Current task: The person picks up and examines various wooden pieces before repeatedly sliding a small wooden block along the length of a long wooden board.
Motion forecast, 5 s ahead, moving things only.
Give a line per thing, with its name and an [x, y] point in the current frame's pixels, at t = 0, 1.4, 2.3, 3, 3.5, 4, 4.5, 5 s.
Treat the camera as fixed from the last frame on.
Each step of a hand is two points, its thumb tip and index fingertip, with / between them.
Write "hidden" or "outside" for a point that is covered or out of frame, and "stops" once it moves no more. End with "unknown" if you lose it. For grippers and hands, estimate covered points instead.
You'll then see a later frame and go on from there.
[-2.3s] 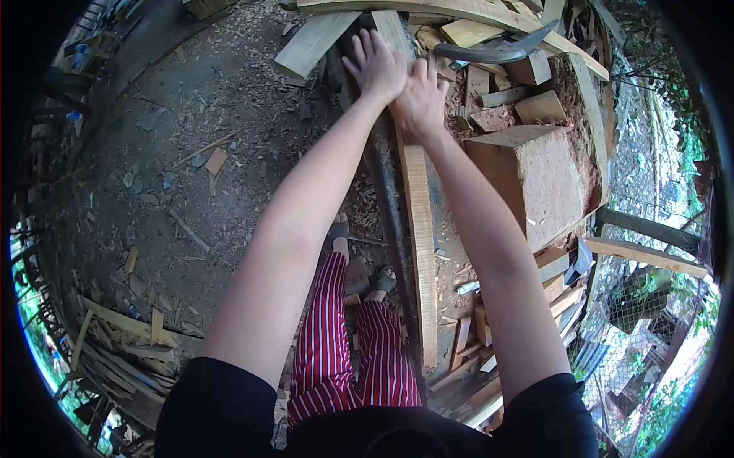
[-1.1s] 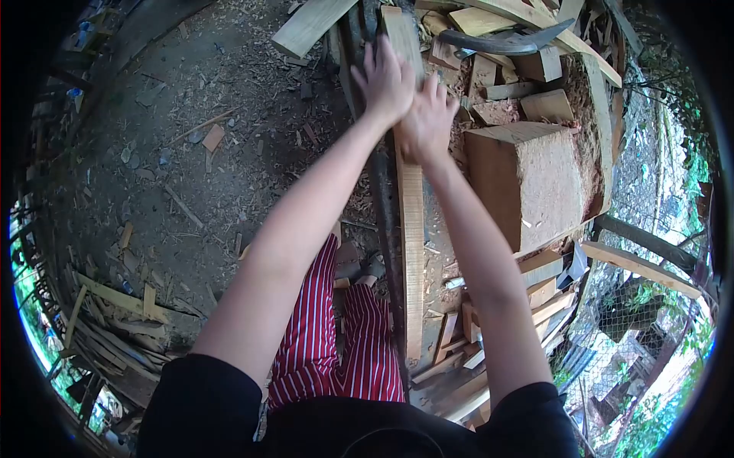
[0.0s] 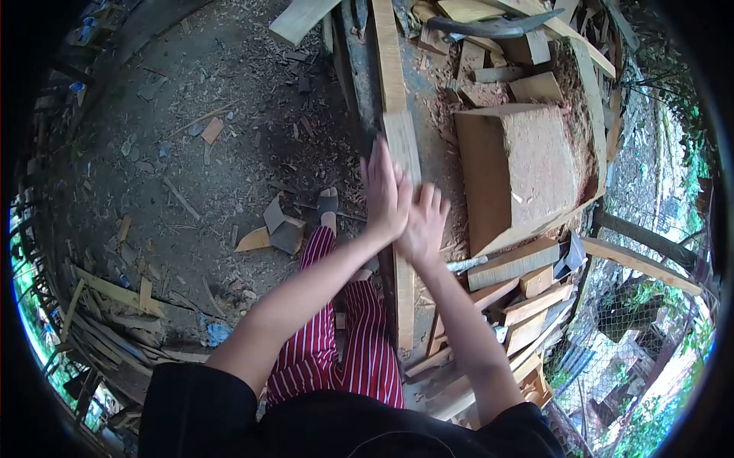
small grey-brown wooden sanding block: [405, 166] [409, 152] [414, 254] [558, 173] [558, 173] [562, 162] [412, 279] [400, 92]
long narrow wooden board: [399, 109] [399, 109] [399, 109] [413, 210] [418, 216] [411, 212] [406, 218] [406, 218]
left hand: [407, 179]/[381, 141] [409, 166]/[386, 128] [413, 269]/[394, 239] [419, 282]/[393, 259] [416, 258]/[398, 233] [406, 253]/[391, 227] [412, 287]/[392, 257] [392, 89]/[374, 65]
right hand: [394, 213]/[404, 178] [397, 198]/[404, 162] [404, 289]/[407, 262] [424, 313]/[441, 291] [406, 323]/[416, 300] [549, 192]/[593, 184] [399, 312]/[414, 286] [393, 133]/[404, 91]

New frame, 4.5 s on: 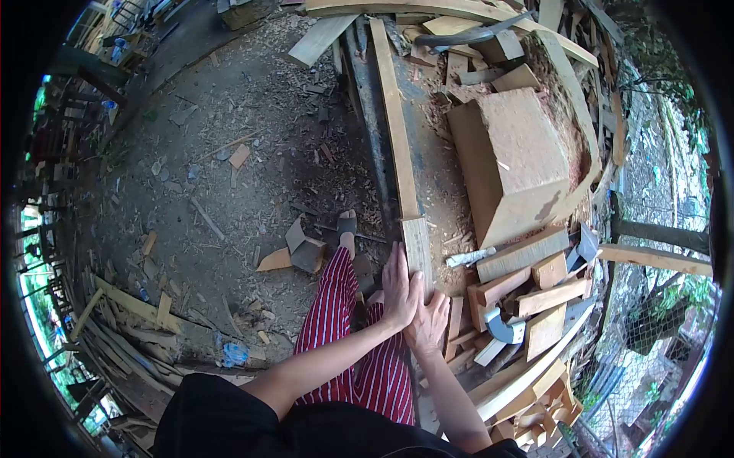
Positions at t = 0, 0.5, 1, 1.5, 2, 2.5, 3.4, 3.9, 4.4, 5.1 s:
small grey-brown wooden sanding block: [420, 269] [397, 99] [394, 81] [417, 278] [397, 97] [396, 100] [544, 137] stops
long narrow wooden board: [406, 177] [406, 177] [406, 177] [406, 177] [406, 177] [406, 177] [417, 205] [460, 325] [478, 392] [529, 396]
left hand: [418, 272]/[398, 244] [388, 94]/[374, 78] [386, 75]/[372, 66] [413, 284]/[397, 258] [391, 95]/[375, 82] [386, 100]/[374, 83] [403, 289]/[398, 273] [394, 260]/[412, 273] [469, 343]/[474, 356] [484, 344]/[479, 337]
right hand: [409, 305]/[421, 275] [391, 128]/[396, 91] [387, 114]/[395, 78] [408, 311]/[419, 282] [393, 130]/[397, 92] [388, 134]/[394, 97] [419, 287]/[446, 263] [432, 370]/[457, 353] [442, 436]/[461, 431] [460, 420]/[479, 416]

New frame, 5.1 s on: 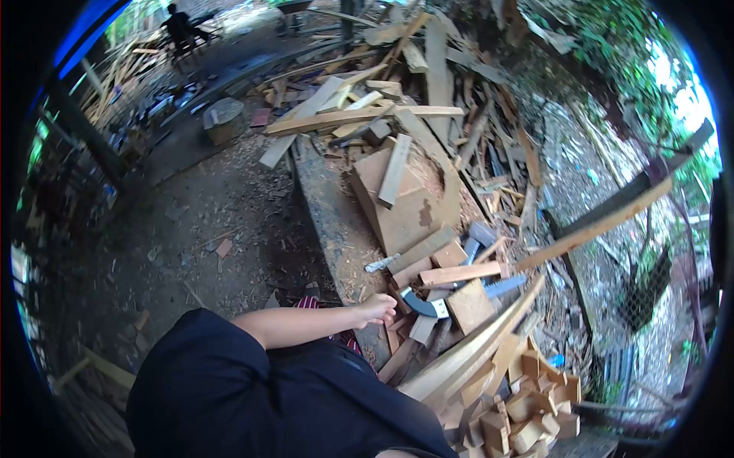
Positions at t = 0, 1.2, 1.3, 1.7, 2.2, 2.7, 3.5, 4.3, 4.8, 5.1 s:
long narrow wooden board: [476, 355] [471, 279] stops
pale tapered wooden piece: [337, 100] [337, 100] [337, 100] [337, 100] [333, 99] [289, 108] [331, 219] [322, 189] [324, 196] [324, 196]
left hand: [397, 302]/[396, 305] [324, 112]/[320, 103] [331, 109]/[322, 104] [343, 115]/[332, 105] [316, 100]/[319, 107] [240, 104]/[250, 110] [296, 211]/[302, 214] [296, 271]/[306, 270] [333, 322]/[339, 325] [306, 296]/[321, 302]
right hand: [428, 407]/[445, 398] [345, 300]/[352, 296] [329, 328]/[336, 327] [311, 314]/[317, 317] [330, 279]/[333, 279] [342, 198]/[349, 178] [332, 263]/[356, 236] [330, 232]/[333, 216] [390, 197]/[394, 181] [385, 176]/[407, 166]

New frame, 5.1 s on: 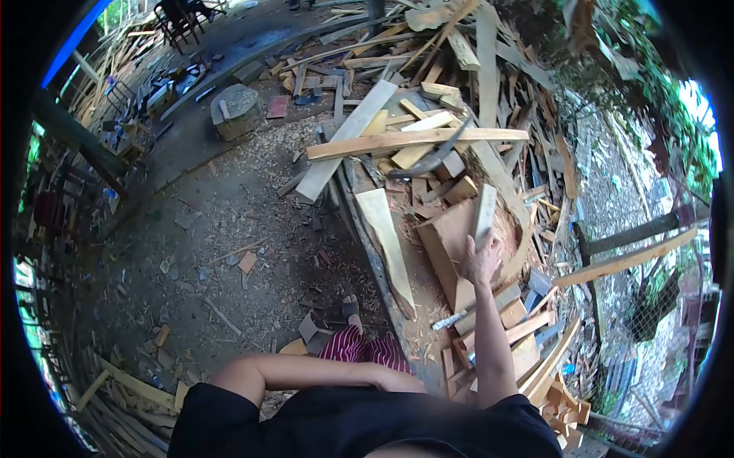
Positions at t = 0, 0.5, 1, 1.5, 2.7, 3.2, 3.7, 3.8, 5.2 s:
small grey-brown wooden sanding block: [484, 223] [484, 223] [403, 268] [386, 241] [380, 200] [398, 266] [369, 194] [369, 190] [400, 281]
pale tapered wooden piece: [387, 244] [387, 244] [382, 228] [389, 259] stops
left hand: [412, 412]/[422, 409] [417, 408]/[412, 407] [399, 286]/[385, 270] [389, 240]/[376, 221] [384, 198]/[371, 181] [405, 271]/[390, 249] [373, 196]/[356, 179] [372, 191]/[356, 174] [404, 286]/[387, 267]
right hand: [469, 240]/[492, 228] [470, 237]/[494, 222] [408, 292]/[411, 270] [388, 265]/[389, 247] [380, 222]/[383, 205] [401, 296]/[404, 275] [370, 218]/[373, 201] [369, 212]/[372, 198] [399, 305]/[402, 288]

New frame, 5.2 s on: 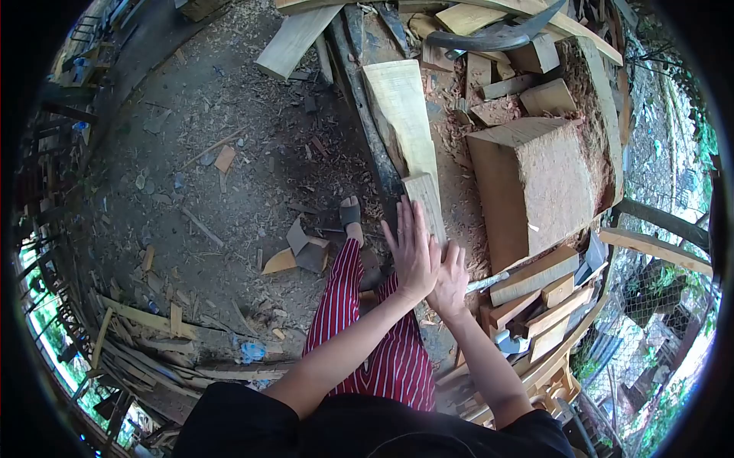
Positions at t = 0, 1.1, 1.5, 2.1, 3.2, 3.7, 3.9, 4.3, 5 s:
small grey-brown wooden sanding block: [428, 220] [428, 157] [415, 70] [423, 131] [471, 286] [471, 286] [471, 286] [471, 286] [422, 229]
pale tapered wooden piece: [413, 143] [413, 143] [413, 143] [413, 143] [442, 172] [444, 218] [434, 195] [445, 188] [464, 178]
left hand: [435, 238]/[412, 202] [435, 172]/[411, 132] [419, 68]/[392, 35] [431, 142]/[405, 103] [432, 246]/[414, 214] [430, 253]/[433, 226] [420, 232]/[402, 206] [416, 207]/[385, 174] [418, 228]/[401, 194]
right hand: [423, 263]/[431, 237] [418, 209]/[431, 177] [411, 109]/[416, 86] [416, 181]/[426, 145] [433, 267]/[450, 242] [421, 316]/[452, 286] [422, 291]/[439, 260] [422, 269]/[434, 242] [416, 259]/[428, 228]

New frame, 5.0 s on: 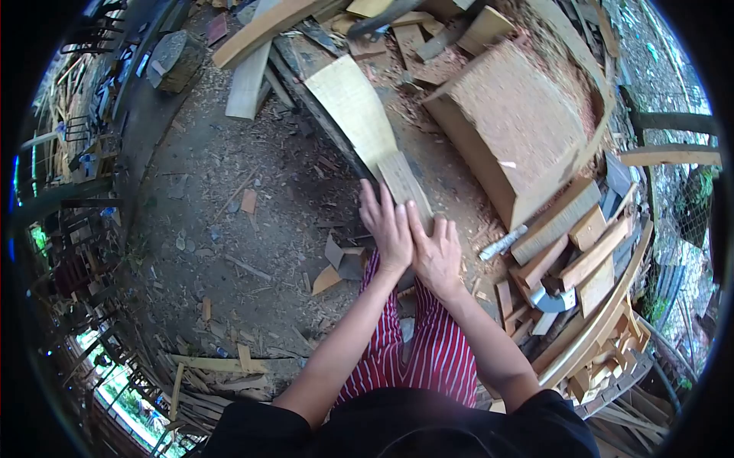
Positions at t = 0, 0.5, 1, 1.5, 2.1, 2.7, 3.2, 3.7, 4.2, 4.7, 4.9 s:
small grey-brown wooden sanding block: [413, 206] [312, 73] [425, 214] [341, 65] [415, 182] [369, 139] [346, 115] [385, 167] [361, 112] [398, 162] [434, 217]
left hand: [403, 206]/[377, 180] [300, 68]/[275, 61] [413, 215]/[386, 188] [329, 56]/[304, 43] [406, 183]/[378, 155] [362, 141]/[332, 119] [337, 116]/[308, 95] [376, 169]/[347, 143] [354, 106]/[328, 83] [389, 163]/[363, 134] [421, 222]/[402, 193]
right hand: [414, 236]/[412, 203] [320, 95]/[306, 65] [427, 244]/[418, 212] [347, 86]/[337, 56] [421, 215]/[411, 180] [385, 174]/[367, 138] [359, 147]/[339, 112] [396, 201]/[380, 166] [370, 136]/[356, 102] [405, 197]/[393, 160] [429, 248]/[425, 214]

